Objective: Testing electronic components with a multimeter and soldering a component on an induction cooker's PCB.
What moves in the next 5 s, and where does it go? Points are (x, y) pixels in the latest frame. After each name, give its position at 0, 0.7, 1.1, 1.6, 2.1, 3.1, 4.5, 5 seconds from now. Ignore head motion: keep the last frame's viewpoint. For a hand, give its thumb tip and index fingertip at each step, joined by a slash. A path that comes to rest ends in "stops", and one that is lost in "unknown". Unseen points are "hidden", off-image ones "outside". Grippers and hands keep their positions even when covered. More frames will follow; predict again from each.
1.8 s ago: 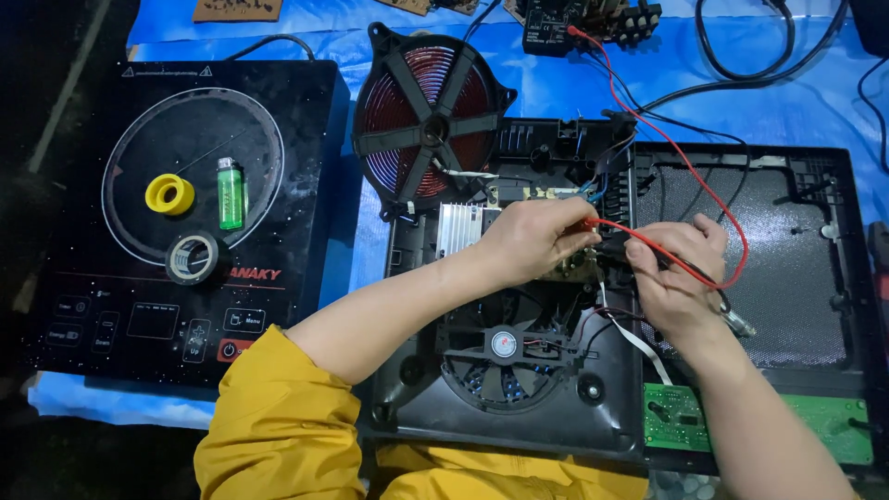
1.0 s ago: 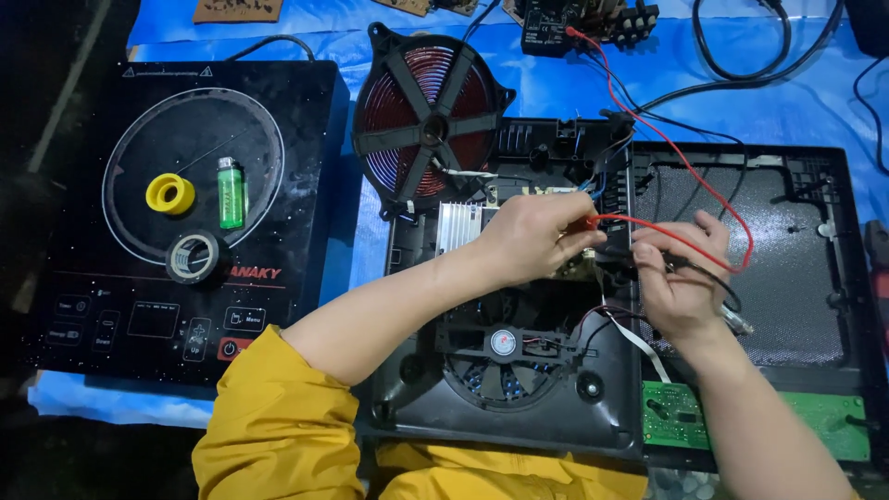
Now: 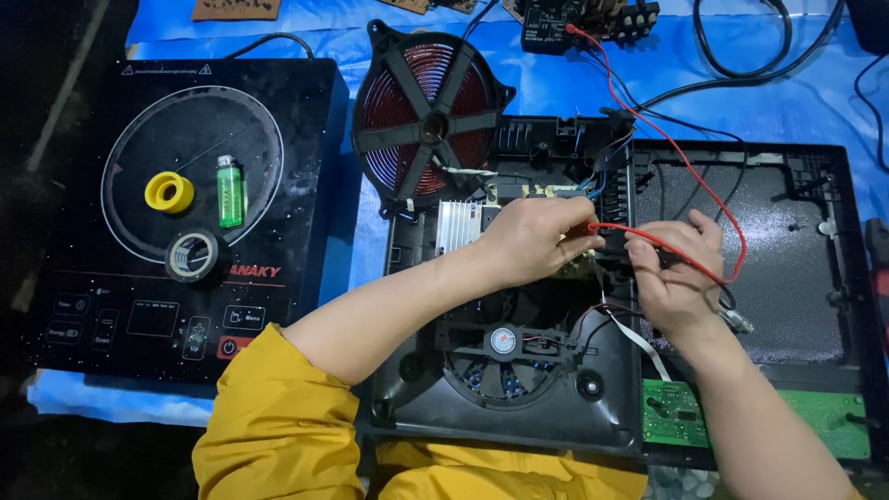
red multimeter probe: (592, 228) (590, 226) (590, 236) (592, 238) (591, 233) (594, 240) (576, 248) (581, 256)
black multimeter probe: (650, 254) (653, 256) (651, 256) (649, 255) (653, 251) (657, 251) (655, 274) (647, 271)
left hand: (599, 242)/(579, 233) (600, 242)/(579, 234) (598, 251)/(579, 241) (597, 250)/(590, 238) (600, 248)/(582, 240) (601, 256)/(583, 246) (583, 260)/(586, 249) (586, 265)/(596, 252)
right hand: (634, 241)/(630, 243) (638, 239)/(630, 243) (631, 244)/(628, 250) (624, 244)/(623, 252) (638, 239)/(630, 242) (633, 237)/(624, 246) (618, 254)/(619, 273) (613, 259)/(617, 272)

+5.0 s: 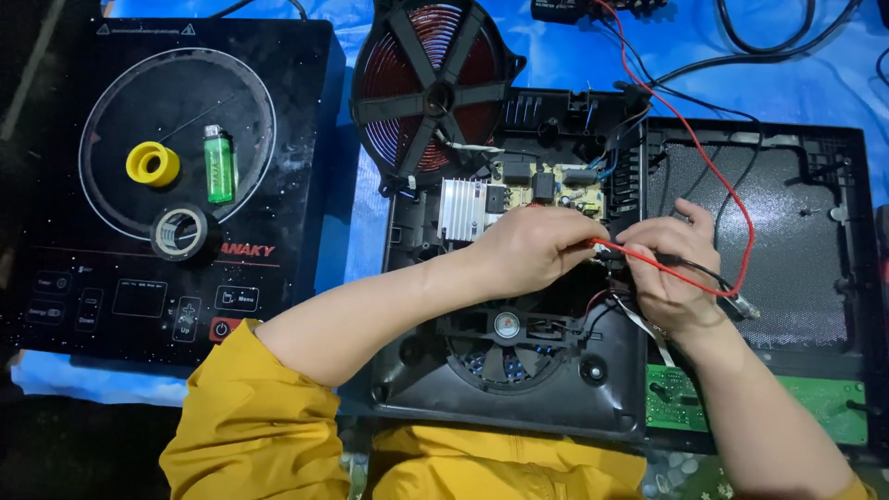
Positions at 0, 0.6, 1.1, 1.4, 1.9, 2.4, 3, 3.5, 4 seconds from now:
red multimeter probe: (592, 242) (588, 253) (573, 206) (572, 212) (573, 216) (568, 204) (566, 184) (565, 195) (566, 196)
black multimeter probe: (658, 258) (655, 249) (663, 241) (638, 247) (634, 249) (641, 235) (651, 193) (642, 209) (640, 209)
left hand: (597, 251)/(608, 238) (601, 263)/(590, 251) (585, 217)/(577, 207) (581, 219)/(569, 216) (577, 228)/(568, 221) (574, 221)/(556, 216) (570, 202)/(573, 191) (575, 208)/(573, 197) (575, 210)/(575, 199)
right hand: (624, 245)/(626, 259) (626, 235)/(625, 251) (644, 229)/(634, 233) (626, 236)/(621, 240) (615, 238)/(613, 244) (623, 226)/(618, 230) (621, 189)/(624, 191) (621, 196)/(619, 206) (613, 196)/(612, 208)

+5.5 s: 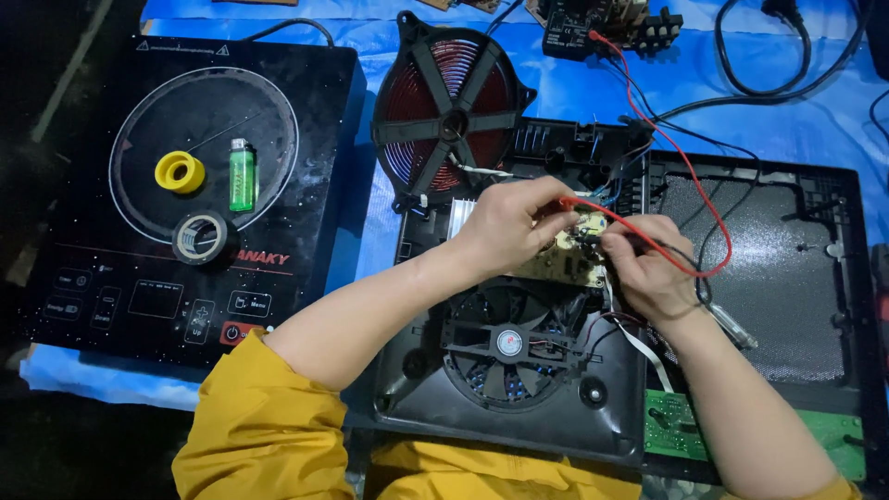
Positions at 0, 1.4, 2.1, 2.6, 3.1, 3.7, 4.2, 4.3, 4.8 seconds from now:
red multimeter probe: (567, 203) (564, 209) (564, 211) (565, 204) (554, 199) (556, 216) (575, 230) (595, 234) (725, 277)
black multimeter probe: (636, 242) (633, 239) (631, 236) (633, 235) (637, 232) (624, 232) (629, 248) (647, 252) (752, 290)
left hand: (574, 219)/(572, 206) (572, 222)/(562, 216) (572, 222)/(563, 216) (573, 218)/(563, 211) (558, 205)/(563, 196) (560, 221)/(565, 212) (581, 234)/(581, 221) (601, 242)/(600, 226) (578, 271)/(590, 246)
right hand: (603, 233)/(603, 234) (619, 227)/(618, 228) (617, 224)/(617, 228) (619, 225)/(618, 226) (621, 226)/(617, 219) (611, 224)/(609, 220) (599, 234)/(596, 224) (605, 236)/(596, 228) (681, 279)/(688, 292)

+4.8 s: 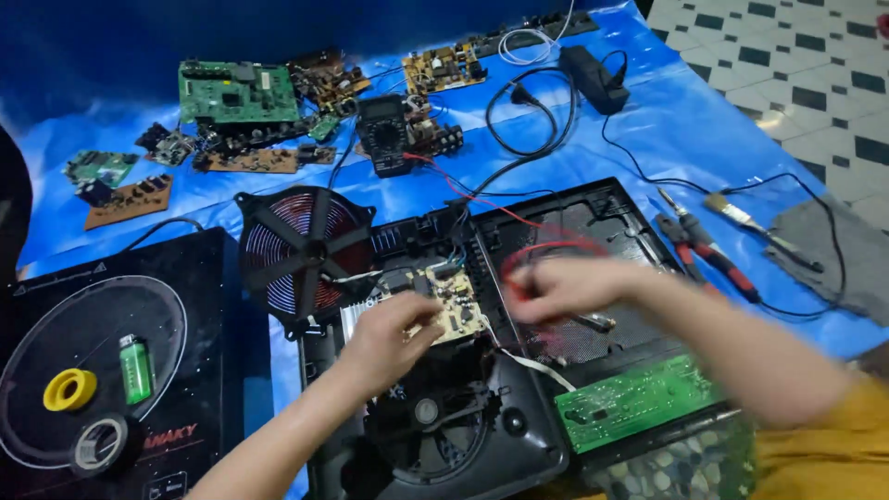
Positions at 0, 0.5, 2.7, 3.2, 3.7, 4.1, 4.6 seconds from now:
red multimeter probe: (517, 285) (674, 167) (687, 217) (687, 217) (687, 217) (692, 211) (698, 210)
black multimeter probe: (528, 286) (662, 182) (675, 234) stops
soldering iron with grey-white handle: (696, 233) (696, 233) hidden (678, 300) (565, 360) (536, 380) (530, 384)
left hand: (445, 325)/(442, 302) (407, 349)/(413, 335) (414, 351)/(416, 344) (435, 365)/(441, 347) (517, 390)/(553, 354) (505, 412)/(533, 369) (501, 411)/(526, 367)
right hand: (506, 298)/(519, 305) (671, 166)/(672, 150) unknown

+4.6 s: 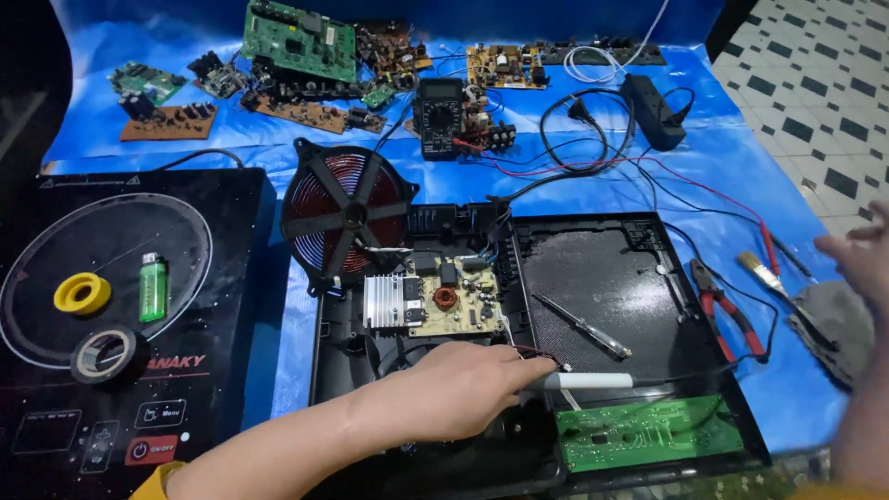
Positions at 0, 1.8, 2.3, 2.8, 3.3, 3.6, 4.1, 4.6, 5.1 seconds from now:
soldering iron with grey-white handle: (556, 381) hidden (584, 198) (584, 224) (572, 240) (595, 238) (587, 234) (555, 238) (536, 240)
yellow solder wire spool: (82, 293) (85, 290) (248, 225) (354, 274) (472, 248) (493, 265) (402, 267) (375, 276) (376, 261)
left hand: (519, 401)/(551, 365) (87, 287)/(76, 280) (231, 211)/(227, 190) (368, 267)/(375, 255) (476, 234)/(475, 220) (501, 250)/(502, 235) (417, 251)/(422, 241) (389, 271)/(398, 263) (389, 255)/(395, 246)

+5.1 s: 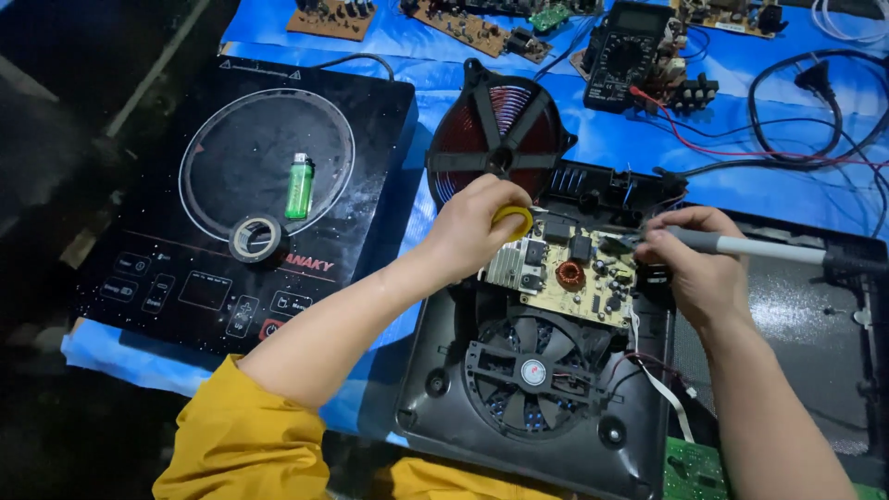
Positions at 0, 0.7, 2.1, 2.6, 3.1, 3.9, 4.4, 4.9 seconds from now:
soldering iron with grey-white handle: (706, 242) (666, 265) (633, 285) (647, 284) (633, 287) (679, 279) (704, 271) (703, 274)
yellow solder wire spool: (513, 222) (550, 228) (545, 229) (545, 230) (548, 231) (535, 221) (554, 239) (560, 235)
left hand: (520, 214)/(529, 205) (553, 223)/(564, 212) (545, 223)/(556, 214) (546, 222)/(557, 215) (548, 226)/(557, 218) (540, 210)/(551, 206) (557, 222)/(570, 212) (556, 230)/(576, 209)
right hand: (651, 227)/(662, 225) (630, 241)/(649, 242) (599, 258)/(610, 265) (605, 257)/(620, 263) (600, 259)/(610, 266) (633, 251)/(643, 257) (651, 246)/(659, 222) (650, 243)/(665, 239)

